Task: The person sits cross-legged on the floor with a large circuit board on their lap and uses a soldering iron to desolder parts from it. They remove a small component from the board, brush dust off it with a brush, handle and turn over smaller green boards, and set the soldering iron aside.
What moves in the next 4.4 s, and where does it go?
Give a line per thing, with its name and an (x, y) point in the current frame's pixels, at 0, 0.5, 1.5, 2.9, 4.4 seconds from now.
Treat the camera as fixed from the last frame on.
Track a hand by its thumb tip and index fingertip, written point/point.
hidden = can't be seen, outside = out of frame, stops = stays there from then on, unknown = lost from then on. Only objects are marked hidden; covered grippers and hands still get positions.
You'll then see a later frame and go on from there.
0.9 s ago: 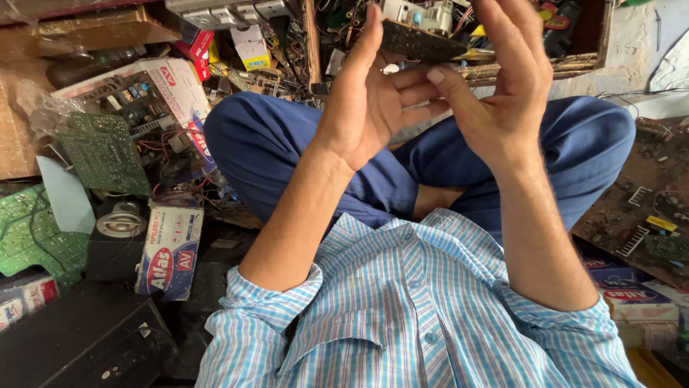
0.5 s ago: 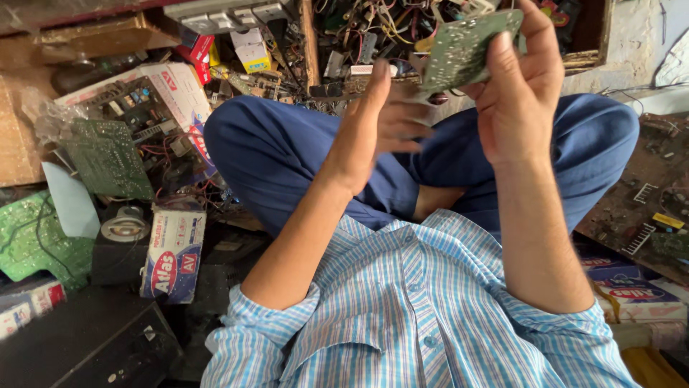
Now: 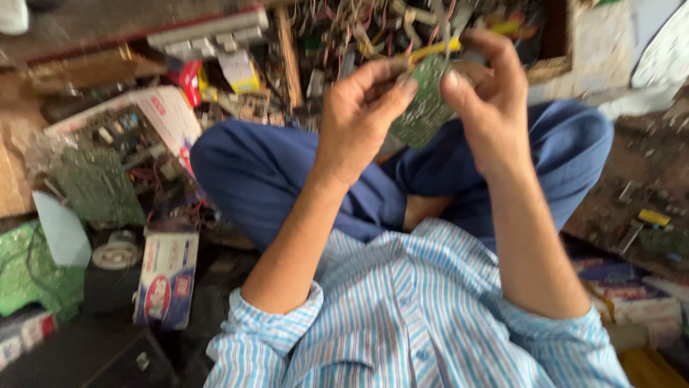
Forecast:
small green circuit board: (427, 99) (455, 62) (459, 60) (446, 81) (434, 94)
left hand: (412, 85)/(415, 67) (433, 44)/(434, 37) (427, 53)/(430, 45) (435, 71)/(427, 51) (410, 113)/(429, 56)
right hand: (446, 82)/(466, 37) (421, 119)/(507, 18) (454, 117)/(473, 16) (417, 124)/(483, 32) (435, 109)/(446, 64)

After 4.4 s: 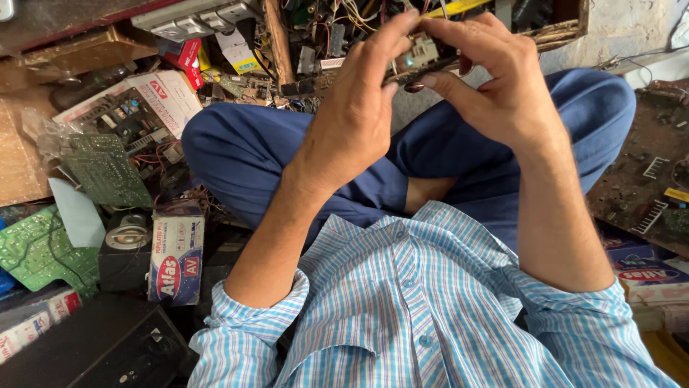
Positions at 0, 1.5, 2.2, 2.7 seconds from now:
small green circuit board: (421, 65) (401, 60) (405, 47) (394, 45)
left hand: (396, 87)/(408, 20) (394, 76)/outside (418, 71)/outside (412, 66)/outside
right hand: (426, 81)/(434, 29) (432, 58)/(424, 35) (437, 38)/(426, 41) (429, 37)/(412, 32)

